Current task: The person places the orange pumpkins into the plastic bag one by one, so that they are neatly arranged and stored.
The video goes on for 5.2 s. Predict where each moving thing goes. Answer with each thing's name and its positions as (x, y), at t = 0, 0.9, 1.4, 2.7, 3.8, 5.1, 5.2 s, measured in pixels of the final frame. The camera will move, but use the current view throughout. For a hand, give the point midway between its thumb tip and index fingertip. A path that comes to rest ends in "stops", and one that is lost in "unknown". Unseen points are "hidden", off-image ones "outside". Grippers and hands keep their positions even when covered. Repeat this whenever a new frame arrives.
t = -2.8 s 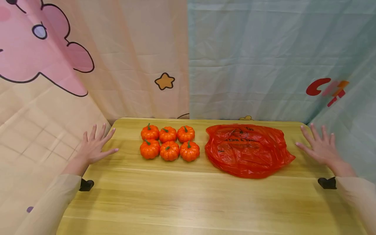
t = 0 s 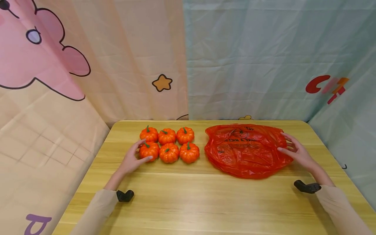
small orange pumpkin: (149, 151) (149, 151) (149, 151) (155, 141) (204, 149) (248, 141) (250, 141)
left hand: (147, 149) (147, 150) (147, 150) (153, 140) (205, 148) (250, 141) (252, 140)

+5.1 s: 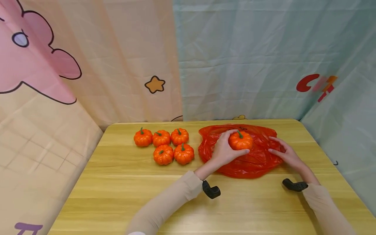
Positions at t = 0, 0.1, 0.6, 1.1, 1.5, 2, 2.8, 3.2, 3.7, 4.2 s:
small orange pumpkin: (241, 141) (243, 140) (251, 140) (255, 138) (254, 137) (254, 137) (253, 138) stops
left hand: (243, 140) (245, 139) (253, 139) (257, 137) (255, 136) (254, 136) (252, 138) (251, 136) (248, 132) (233, 130)

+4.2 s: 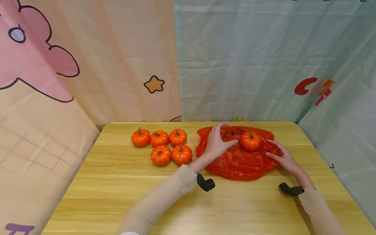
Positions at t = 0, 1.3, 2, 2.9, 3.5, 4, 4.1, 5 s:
left hand: (232, 131) (168, 135) (141, 137) (138, 134) (139, 136) (137, 139) (137, 140) (132, 137)

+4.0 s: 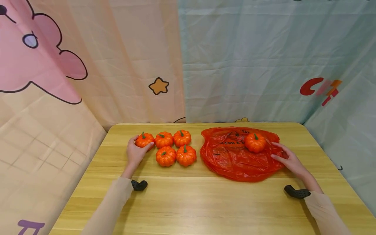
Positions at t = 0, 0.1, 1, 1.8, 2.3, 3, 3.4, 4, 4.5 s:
small orange pumpkin: (145, 141) (144, 141) (140, 140) (164, 133) (190, 128) (212, 127) (220, 127) (234, 134) (237, 138)
left hand: (143, 140) (142, 140) (137, 138) (161, 130) (187, 125) (211, 124) (221, 125) (234, 132) (239, 136)

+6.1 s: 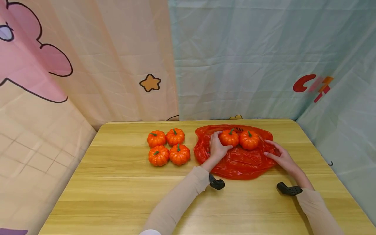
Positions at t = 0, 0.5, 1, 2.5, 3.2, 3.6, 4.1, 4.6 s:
left hand: (227, 138) (227, 138) (227, 138) (208, 141) (182, 147) (164, 147) (157, 152) (157, 155)

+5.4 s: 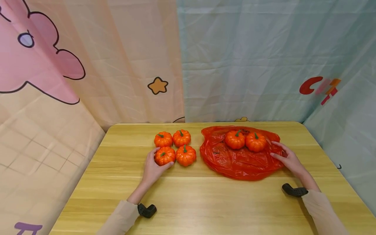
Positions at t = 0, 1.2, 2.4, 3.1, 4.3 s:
small orange pumpkin: (165, 156) (162, 156) (185, 147) (208, 143) (224, 134)
left hand: (164, 156) (161, 155) (185, 146) (208, 142) (224, 134)

